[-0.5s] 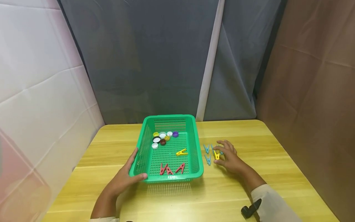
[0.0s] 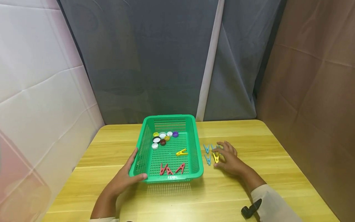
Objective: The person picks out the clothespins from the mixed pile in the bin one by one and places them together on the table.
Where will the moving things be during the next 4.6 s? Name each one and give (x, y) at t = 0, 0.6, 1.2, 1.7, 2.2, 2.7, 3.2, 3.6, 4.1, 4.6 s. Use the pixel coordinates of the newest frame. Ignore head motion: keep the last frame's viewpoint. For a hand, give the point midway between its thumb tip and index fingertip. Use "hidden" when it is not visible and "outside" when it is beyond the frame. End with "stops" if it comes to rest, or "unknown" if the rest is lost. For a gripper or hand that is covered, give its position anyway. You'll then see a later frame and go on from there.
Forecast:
right hand: (205, 158) (205, 160) (204, 159) (206, 159) (207, 160) (207, 155) (204, 149) (195, 142) (180, 138) (168, 144)

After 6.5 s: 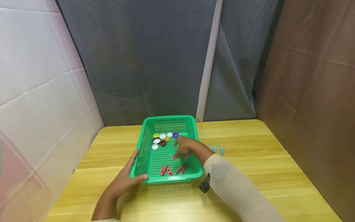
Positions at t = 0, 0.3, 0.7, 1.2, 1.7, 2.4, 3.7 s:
yellow clothespin: (180, 155) (180, 155) hidden hidden hidden (181, 156) (172, 148)

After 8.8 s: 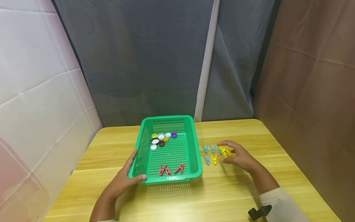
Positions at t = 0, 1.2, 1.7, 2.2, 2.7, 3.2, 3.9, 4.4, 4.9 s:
yellow clothespin: (225, 151) (225, 159) stops
right hand: (211, 151) (212, 159) (212, 161) (219, 163) (219, 163) (218, 160) stops

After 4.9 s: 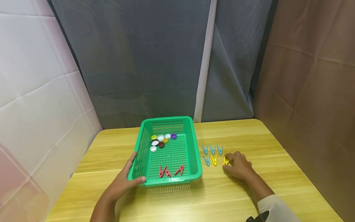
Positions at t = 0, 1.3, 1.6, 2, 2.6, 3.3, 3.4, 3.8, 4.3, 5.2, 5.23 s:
right hand: (216, 161) (214, 162) (214, 161) (213, 161) (215, 161) (215, 149) (212, 146) (194, 137) (169, 151) (166, 170) (166, 170)

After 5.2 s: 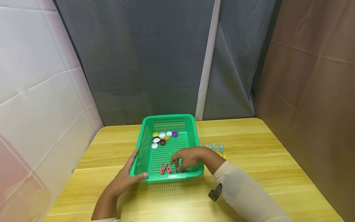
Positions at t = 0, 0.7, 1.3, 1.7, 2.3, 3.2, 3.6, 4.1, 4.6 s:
red clothespin: (179, 168) (178, 167) (176, 166) (173, 159) (171, 158) (174, 153) stops
right hand: (167, 167) (170, 170) (169, 168) (164, 161) (162, 159) (166, 155) (162, 153) (165, 156) (163, 156)

